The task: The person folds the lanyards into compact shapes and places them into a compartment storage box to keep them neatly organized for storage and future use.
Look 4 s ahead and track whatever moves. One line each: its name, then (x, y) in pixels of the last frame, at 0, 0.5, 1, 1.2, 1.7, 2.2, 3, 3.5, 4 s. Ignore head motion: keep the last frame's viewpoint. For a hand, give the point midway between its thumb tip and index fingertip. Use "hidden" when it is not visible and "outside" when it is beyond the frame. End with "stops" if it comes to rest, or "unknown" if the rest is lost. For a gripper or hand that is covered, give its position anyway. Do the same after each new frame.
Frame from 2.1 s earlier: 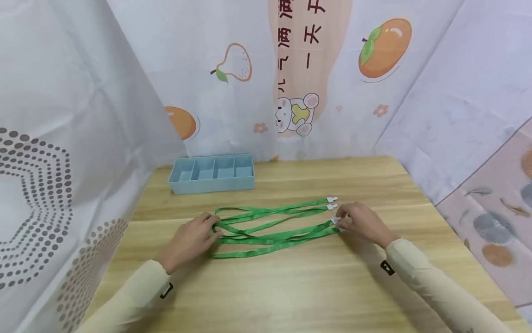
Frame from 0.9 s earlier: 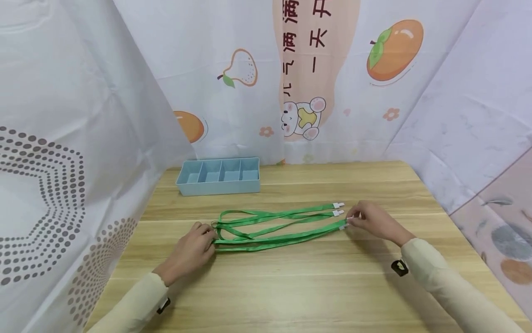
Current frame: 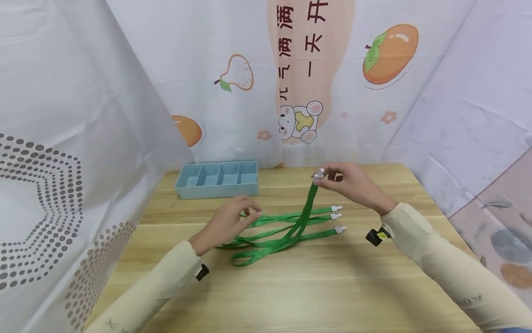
green lanyard with white clip: (289, 237) (282, 227) (298, 218) (303, 214) (287, 199) (282, 188) (279, 187) (278, 185) (281, 181)
left hand: (260, 217) (293, 185) (298, 192) (299, 198) (292, 191) (278, 180) (281, 180) (280, 182) (288, 193)
right hand: (314, 183) (297, 171) (293, 164) (291, 158) (294, 137) (295, 119) (282, 123) (284, 118) (284, 111)

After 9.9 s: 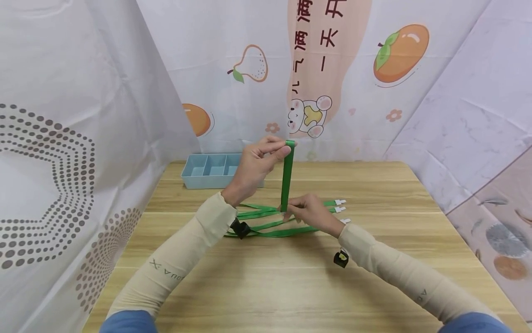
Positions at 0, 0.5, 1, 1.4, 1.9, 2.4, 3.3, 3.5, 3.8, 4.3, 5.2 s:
green lanyard with white clip: (288, 176) (283, 183) (282, 185) (285, 188) (284, 188) (287, 182) (290, 183) (290, 184) (291, 184) (297, 188) (297, 182)
left hand: (289, 148) (282, 148) (281, 153) (282, 155) (283, 150) (287, 150) (292, 155) (293, 157) (296, 163) (296, 174) (293, 191)
right hand: (279, 210) (284, 224) (282, 224) (285, 226) (284, 224) (285, 208) (287, 188) (288, 189) (289, 185) (296, 174) (298, 167)

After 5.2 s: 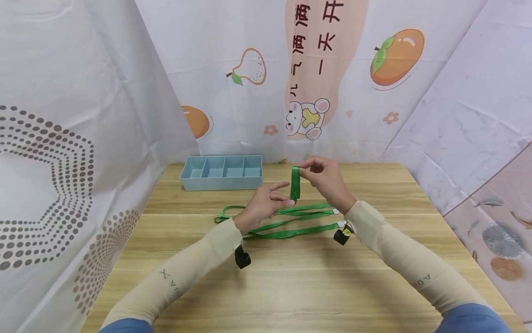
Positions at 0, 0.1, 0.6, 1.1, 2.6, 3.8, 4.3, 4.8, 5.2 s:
green lanyard with white clip: (295, 183) (294, 183) (294, 183) (295, 183) (296, 185) (291, 192) (287, 194) (284, 194) (282, 185)
left hand: (291, 192) (291, 192) (295, 199) (298, 197) (292, 200) (289, 197) (286, 186) (284, 188) (276, 186)
right hand: (296, 169) (295, 168) (293, 170) (293, 169) (299, 168) (290, 186) (291, 188) (288, 186) (286, 182)

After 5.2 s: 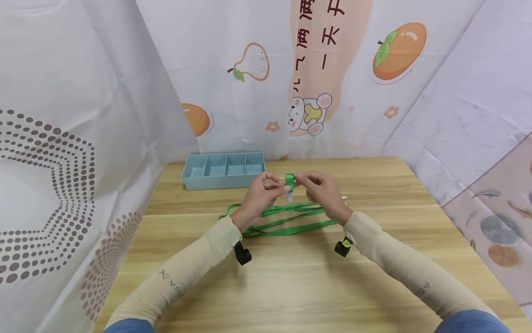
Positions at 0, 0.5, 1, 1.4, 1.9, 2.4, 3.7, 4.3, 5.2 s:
green lanyard with white clip: (289, 182) (286, 184) (289, 185) (288, 185) (288, 185) (288, 191) (289, 197) (289, 191) (278, 175)
left hand: (283, 184) (284, 186) (288, 180) (286, 180) (261, 186) (222, 169) (178, 178) stops
right hand: (293, 180) (287, 189) (288, 192) (287, 190) (287, 191) (288, 196) (289, 204) (289, 198) (277, 182)

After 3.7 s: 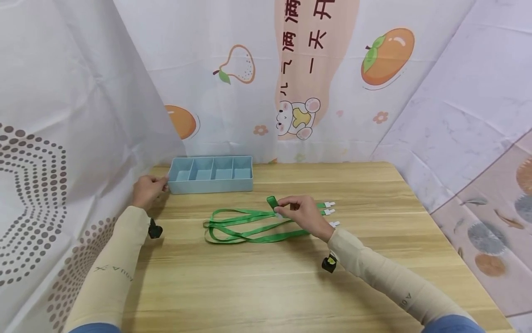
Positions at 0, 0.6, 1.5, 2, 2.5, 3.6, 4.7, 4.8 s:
green lanyard with white clip: (274, 203) (274, 197) (262, 180) (254, 173) (249, 170) (240, 164) stops
right hand: (273, 210) (273, 204) (262, 187) (253, 180) (248, 177) (240, 169) stops

